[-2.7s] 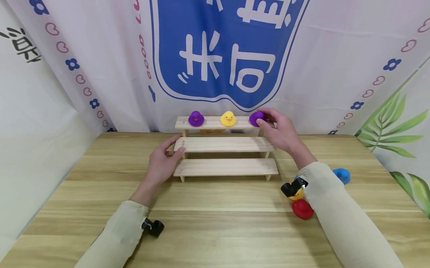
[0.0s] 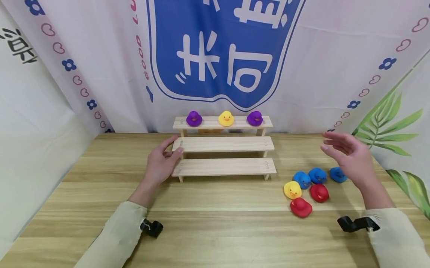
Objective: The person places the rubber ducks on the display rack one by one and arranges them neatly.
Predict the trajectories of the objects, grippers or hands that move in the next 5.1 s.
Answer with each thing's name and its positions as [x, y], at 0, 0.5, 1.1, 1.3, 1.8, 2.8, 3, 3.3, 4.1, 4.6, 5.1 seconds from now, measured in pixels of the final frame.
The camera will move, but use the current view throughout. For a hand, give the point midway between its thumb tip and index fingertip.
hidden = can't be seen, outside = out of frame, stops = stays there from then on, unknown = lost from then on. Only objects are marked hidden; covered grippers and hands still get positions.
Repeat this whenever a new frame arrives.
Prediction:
blue rubber duck: [338, 175] [338, 175] [338, 175] [338, 175] [338, 175] [336, 171] [335, 168] [333, 162] [319, 156] [308, 156] [292, 151]
right hand: [317, 139] [325, 150] [330, 160] [329, 162] [327, 168] [327, 167] [327, 164] [327, 159] [313, 154] [302, 153] [285, 147]

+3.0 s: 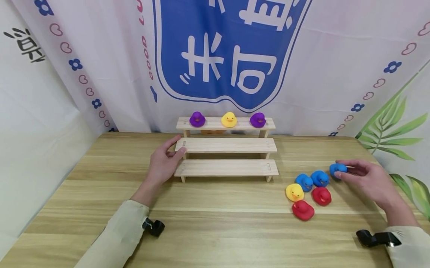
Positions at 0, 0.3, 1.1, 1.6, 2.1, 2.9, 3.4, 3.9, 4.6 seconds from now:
blue rubber duck: [338, 170] [336, 164] [322, 159] [311, 158] [295, 153] [272, 145] [257, 145] [242, 146] [225, 145]
right hand: [329, 167] [330, 162] [316, 156] [305, 155] [288, 149] [266, 143] [250, 143] [236, 143] [218, 143]

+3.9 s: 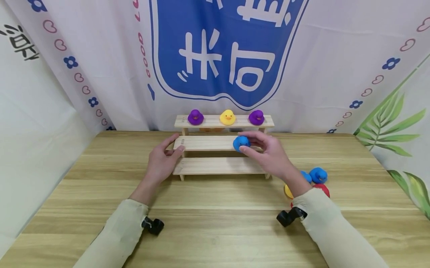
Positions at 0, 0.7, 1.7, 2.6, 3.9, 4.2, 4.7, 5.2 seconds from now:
blue rubber duck: [241, 144] [224, 143] [203, 141] [196, 140] stops
right hand: [234, 142] [216, 141] [195, 139] [187, 139] [221, 138] [237, 140] [261, 142] [279, 144]

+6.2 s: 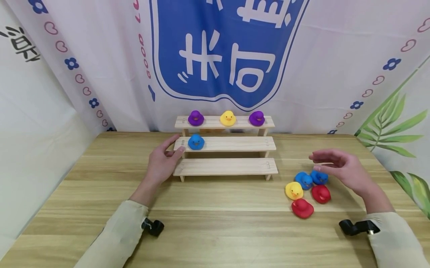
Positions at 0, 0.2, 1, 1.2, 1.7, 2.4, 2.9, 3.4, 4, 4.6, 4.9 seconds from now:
blue rubber duck: [319, 177] [319, 177] [319, 177] [319, 177] [319, 175] [315, 165] [309, 161] [301, 158] [287, 155] [279, 149] [273, 146]
right hand: [307, 160] [310, 164] [311, 173] [311, 174] [311, 172] [308, 162] [302, 158] [295, 155] [281, 153] [272, 146] [266, 144]

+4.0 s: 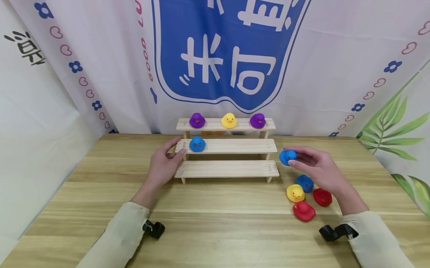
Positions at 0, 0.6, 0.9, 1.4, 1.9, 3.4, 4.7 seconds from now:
blue rubber duck: [288, 157] [280, 151] [274, 148] [258, 147] [245, 146] [230, 145] [230, 144]
right hand: [282, 155] [273, 148] [267, 145] [251, 145] [238, 144] [223, 142] [243, 143]

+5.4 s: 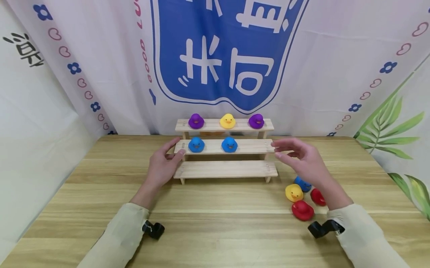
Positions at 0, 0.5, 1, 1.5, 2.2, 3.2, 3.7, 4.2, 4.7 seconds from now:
blue rubber duck: [302, 184] [302, 184] [302, 184] [303, 181] [302, 181] [303, 175] [300, 169] [294, 164] [284, 152]
right hand: [267, 148] [283, 156] [291, 167] [291, 177] [294, 180] [296, 172] [295, 166] [288, 161] [278, 149]

